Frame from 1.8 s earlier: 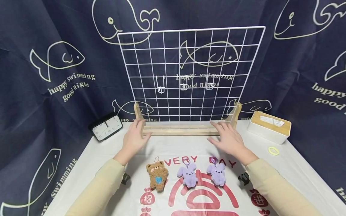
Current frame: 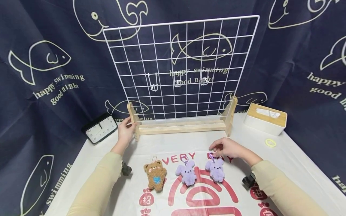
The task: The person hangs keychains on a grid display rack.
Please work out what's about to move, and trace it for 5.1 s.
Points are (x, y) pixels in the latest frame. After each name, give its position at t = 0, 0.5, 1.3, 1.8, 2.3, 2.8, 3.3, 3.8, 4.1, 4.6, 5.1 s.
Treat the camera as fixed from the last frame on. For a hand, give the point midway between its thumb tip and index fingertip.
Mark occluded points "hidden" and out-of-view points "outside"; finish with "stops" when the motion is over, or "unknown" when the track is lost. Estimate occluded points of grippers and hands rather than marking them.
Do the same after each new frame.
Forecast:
purple plush bunny keychain: (216, 170) (216, 170) (216, 170) (216, 170) (215, 162) (212, 153) (210, 144) (208, 135) (208, 130) (208, 123) (207, 117)
right hand: (215, 153) (214, 156) (217, 156) (218, 153) (217, 145) (216, 137) (216, 130) (214, 121) (214, 116) (215, 107) (214, 100)

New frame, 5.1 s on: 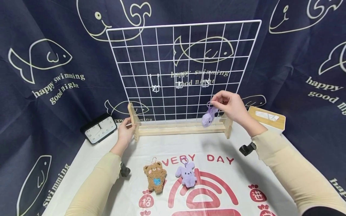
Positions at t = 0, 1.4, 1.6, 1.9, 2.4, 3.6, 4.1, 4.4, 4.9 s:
purple plush bunny keychain: (208, 118) (206, 101) (206, 100) stops
right hand: (216, 102) (217, 81) (216, 80) (214, 80) (213, 80) (221, 81) (222, 94) (211, 109) (193, 134)

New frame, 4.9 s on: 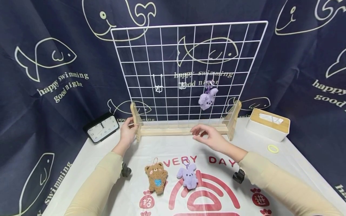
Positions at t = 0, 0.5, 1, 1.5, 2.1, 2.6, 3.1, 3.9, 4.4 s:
purple plush bunny keychain: (189, 176) (189, 176) (189, 176) (189, 177) (189, 177) (188, 177) (188, 165) (185, 149) (182, 143)
right hand: (195, 135) (189, 158) (188, 162) (189, 163) (190, 160) (191, 156) (192, 148) (191, 137) (189, 130)

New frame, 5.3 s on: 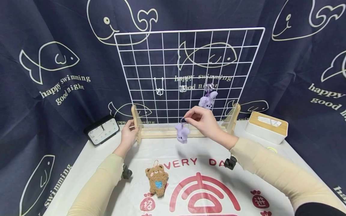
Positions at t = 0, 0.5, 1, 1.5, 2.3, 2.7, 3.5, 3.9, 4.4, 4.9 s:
purple plush bunny keychain: (182, 134) (183, 124) (181, 118) (179, 112) (181, 105) stops
right hand: (188, 118) (189, 108) (188, 100) (187, 92) (188, 86) (188, 86) (190, 86) (193, 86) (187, 99) (174, 120)

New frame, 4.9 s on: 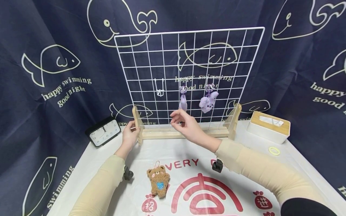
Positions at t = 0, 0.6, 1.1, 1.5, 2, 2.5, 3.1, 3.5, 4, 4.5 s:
right hand: (174, 120) (167, 137) (165, 149) (161, 158) (160, 162) (160, 164) (161, 163) (158, 163) (157, 162) (156, 159)

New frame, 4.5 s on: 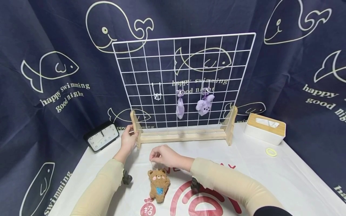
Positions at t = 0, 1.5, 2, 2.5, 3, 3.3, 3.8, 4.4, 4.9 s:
brown plush bear keychain: (159, 184) (159, 151) (159, 137) (159, 122) (157, 115) (157, 114) (157, 111) (158, 113) (159, 114)
right hand: (154, 162) (156, 135) (155, 120) (156, 105) (155, 95) stops

